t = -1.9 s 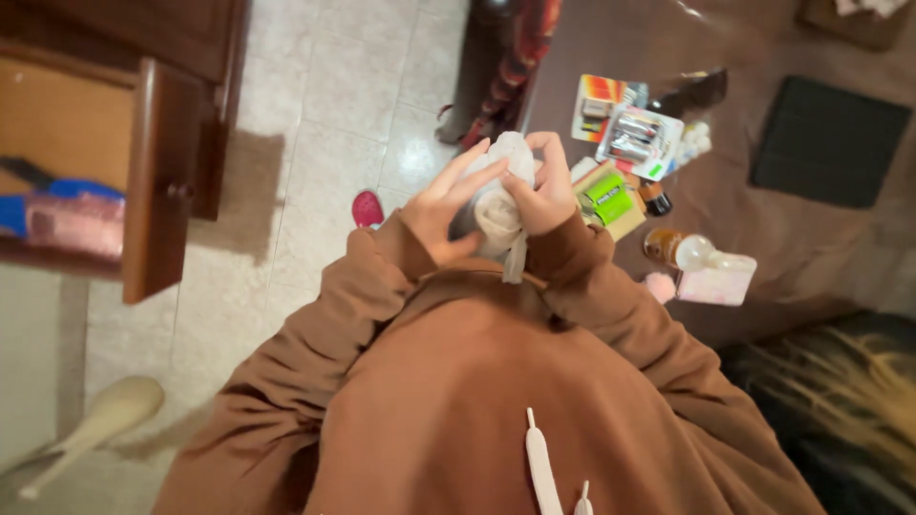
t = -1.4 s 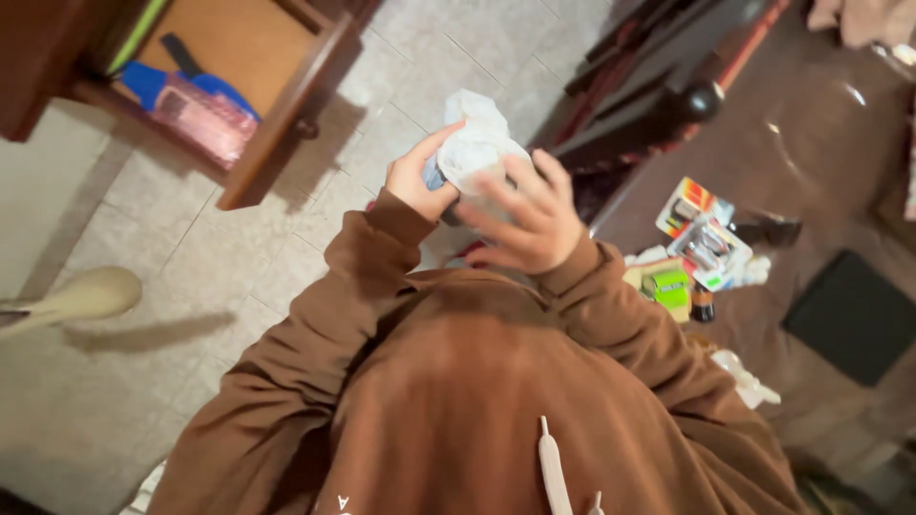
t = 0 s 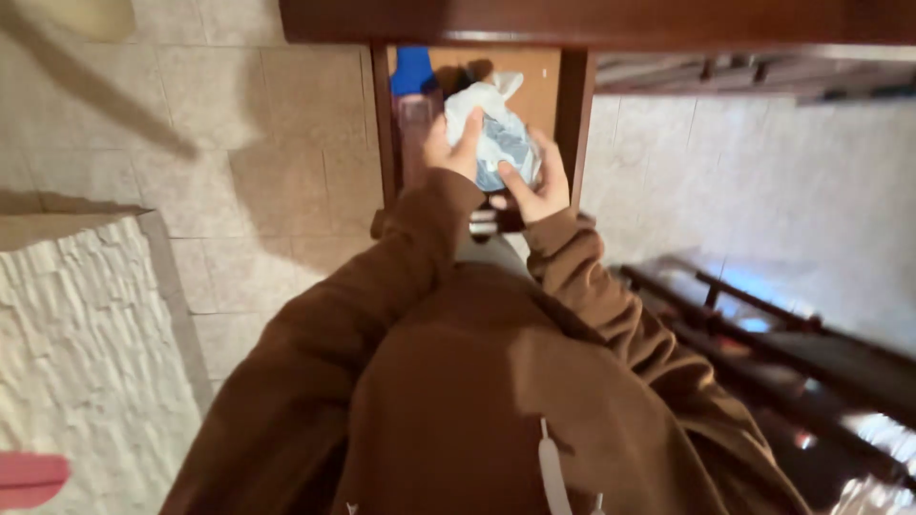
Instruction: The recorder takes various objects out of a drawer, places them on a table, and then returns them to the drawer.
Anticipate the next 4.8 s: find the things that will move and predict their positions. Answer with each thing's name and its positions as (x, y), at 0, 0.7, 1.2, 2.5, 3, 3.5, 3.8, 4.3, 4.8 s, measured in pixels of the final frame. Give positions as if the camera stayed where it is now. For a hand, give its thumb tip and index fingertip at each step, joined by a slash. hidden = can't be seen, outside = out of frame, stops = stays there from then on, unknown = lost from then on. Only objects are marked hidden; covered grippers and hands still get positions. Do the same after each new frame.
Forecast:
white plastic bag bundle: (491, 132) hidden hidden (530, 72) stops
left hand: (482, 118)/(481, 108) (526, 62)/(507, 48) (496, 108)/(517, 108) (500, 333)/(602, 461) (584, 511)/outside outside outside outside (548, 481)/(553, 471)
right hand: (502, 167)/(525, 127) (536, 111)/(539, 55) (564, 116)/(550, 92) outside/(655, 483) outside outside outside outside outside

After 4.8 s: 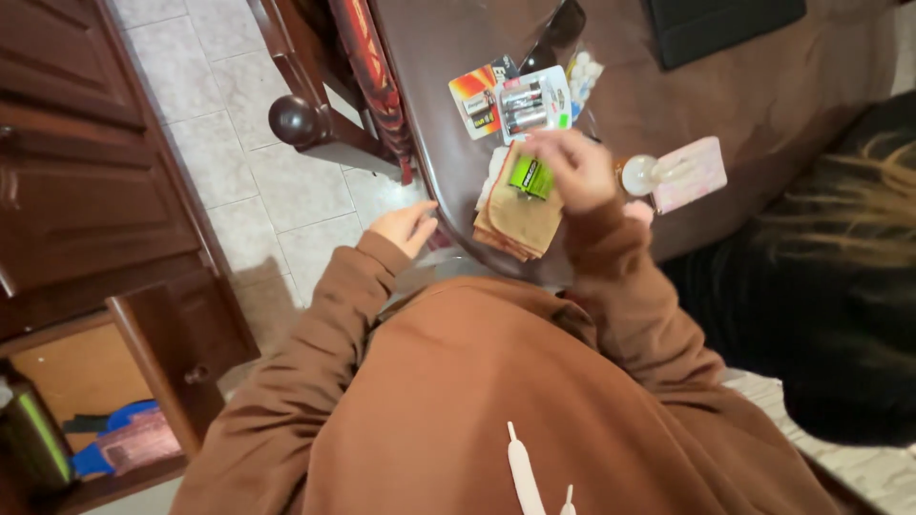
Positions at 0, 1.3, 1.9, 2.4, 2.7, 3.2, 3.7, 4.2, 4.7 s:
dark sunglasses: (555, 37) (319, 111) (4, 485) (68, 441) (82, 443) (102, 387) (67, 359) (79, 344) (98, 336)
left hand: (433, 223)/(434, 206) (322, 331)/(283, 294) (50, 502)/outside (81, 457)/(84, 438) (95, 450)/(90, 432) (112, 388)/(119, 379) (58, 345)/(79, 348) (73, 340)/(93, 337) (103, 334)/(99, 334)
right hand: (544, 146)/(530, 142) (328, 122)/(290, 107) (38, 472)/(32, 458) (99, 428)/(61, 419) (109, 436)/(65, 422) (119, 375)/(107, 363) (103, 375)/(54, 351) (94, 356)/(40, 329) (147, 313)/(111, 278)

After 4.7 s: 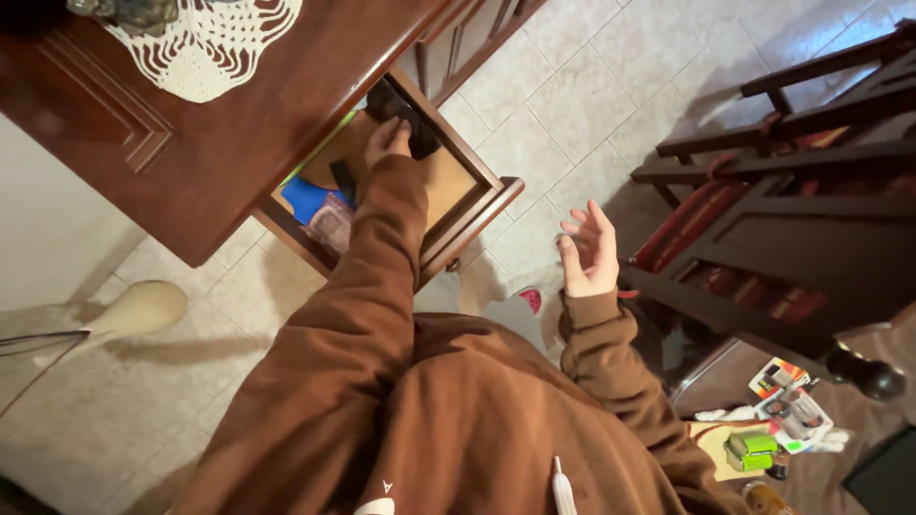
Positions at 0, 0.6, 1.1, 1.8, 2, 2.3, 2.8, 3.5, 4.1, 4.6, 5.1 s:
white Energizer battery pack: (796, 418) (796, 418) (796, 418) (813, 426) (803, 418) (818, 426) (863, 449) (861, 482) (594, 388) (399, 271) (402, 207)
orange and black Energizer 9V battery pack: (777, 379) (777, 379) (777, 379) (797, 386) (794, 384) (791, 384) (781, 375) (883, 445) (590, 323) (354, 312) (374, 316)
left hand: (406, 123)/(399, 115) (482, 186)/(451, 151) (889, 512)/outside (777, 388)/(802, 377) (771, 385)/(801, 369) (766, 389)/(799, 373) (770, 396)/(767, 372) (817, 495)/(843, 444) (589, 404)/(566, 341) (359, 335)/(343, 318) (381, 334)/(361, 326)
right hand: (565, 240)/(592, 203) (703, 388)/(706, 371) (784, 497)/(806, 493) (779, 408)/(846, 416) (780, 413)/(826, 412) (798, 425)/(840, 421) (838, 453)/(889, 454) outside/(915, 509) (590, 432)/(599, 406) (425, 299)/(393, 263) (432, 228)/(393, 202)

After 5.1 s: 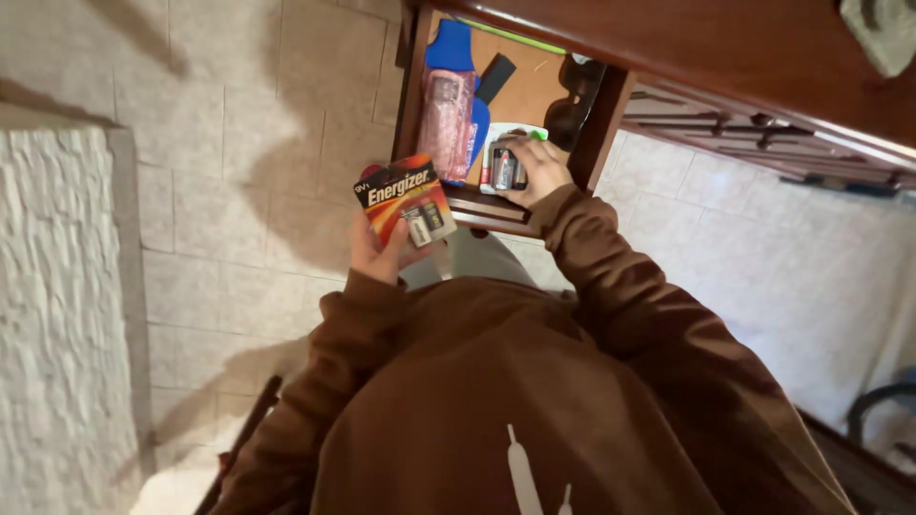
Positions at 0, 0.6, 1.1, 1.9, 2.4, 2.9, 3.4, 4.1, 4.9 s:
orange and black Energizer 9V battery pack: (406, 203) (435, 210) (558, 162) (535, 177) (536, 165) (539, 166) (531, 158) (539, 168) (549, 185)
left hand: (400, 223)/(385, 197) (427, 229)/(411, 204) (512, 170)/(501, 137) (499, 185)/(510, 151) (566, 213)/(565, 188) (563, 217)/(550, 195) (556, 202)/(551, 156) (549, 194)/(538, 143) (571, 181)/(585, 176)
right hand: (502, 195)/(507, 146) (502, 186)/(497, 142) (561, 155)/(558, 137) (544, 162)/(535, 142) (564, 129)/(554, 110) (546, 118)/(558, 92) (547, 150)/(557, 94) (551, 148)/(560, 95) (671, 257)/(673, 194)

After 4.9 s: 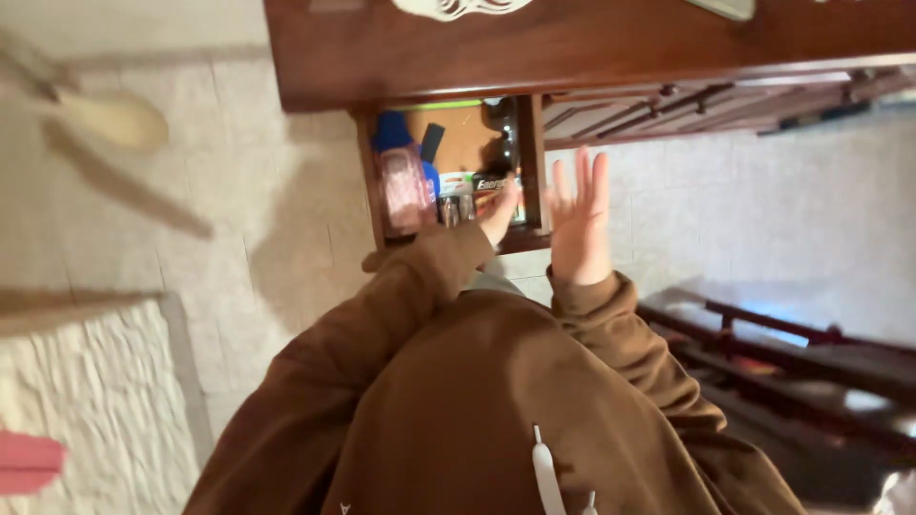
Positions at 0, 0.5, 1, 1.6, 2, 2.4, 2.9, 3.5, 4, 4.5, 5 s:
green battery two-pack: hidden outside outside outside outside outside (512, 386) (455, 187) (443, 157) (446, 160) (458, 159)
left hand: (514, 186)/(529, 179) (538, 258)/(544, 258) (556, 435)/(571, 419) outside outside outside/(590, 506) (499, 384)/(513, 349) (407, 244)/(411, 221) (397, 240)/(397, 223) (409, 225)/(409, 209) (453, 186)/(452, 135)
right hand: (592, 203)/(580, 155) (638, 399)/(615, 331) outside outside outside outside (494, 400)/(531, 371) (450, 210)/(459, 163) (451, 182)/(438, 136) (458, 190)/(436, 134) (533, 217)/(540, 184)

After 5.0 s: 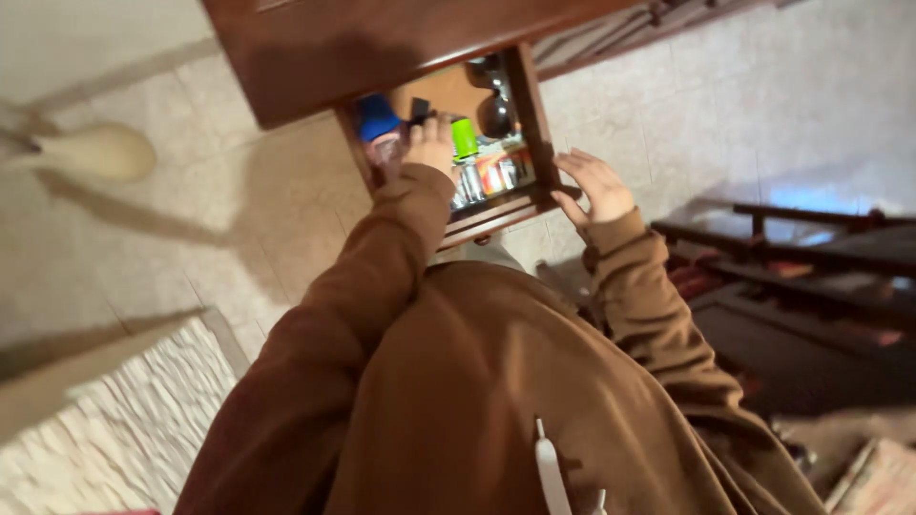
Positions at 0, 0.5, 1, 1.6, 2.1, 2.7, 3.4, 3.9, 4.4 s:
stack of folded yellow and orange cloths: (645, 497) (645, 497) (645, 497) (645, 497) (657, 494) (642, 485) (649, 419) (431, 314) (329, 280)
clear bag of white balls: (697, 504) (697, 504) (697, 504) (697, 504) (700, 483) outside outside (600, 331) (508, 112)
left hand: (462, 167)/(449, 114) (451, 163)/(463, 107) (470, 153)/(477, 105) (725, 419)/(736, 416) (638, 475)/(647, 447) (622, 473)/(632, 434) (612, 406)/(628, 374) (413, 325)/(409, 285) (334, 308)/(312, 283)
right hand: (556, 195)/(558, 160) (588, 311)/(607, 292) (617, 382)/(637, 368) outside (695, 468)/(700, 502) outside/(736, 512) outside (577, 351)/(598, 330) (513, 133)/(529, 102)

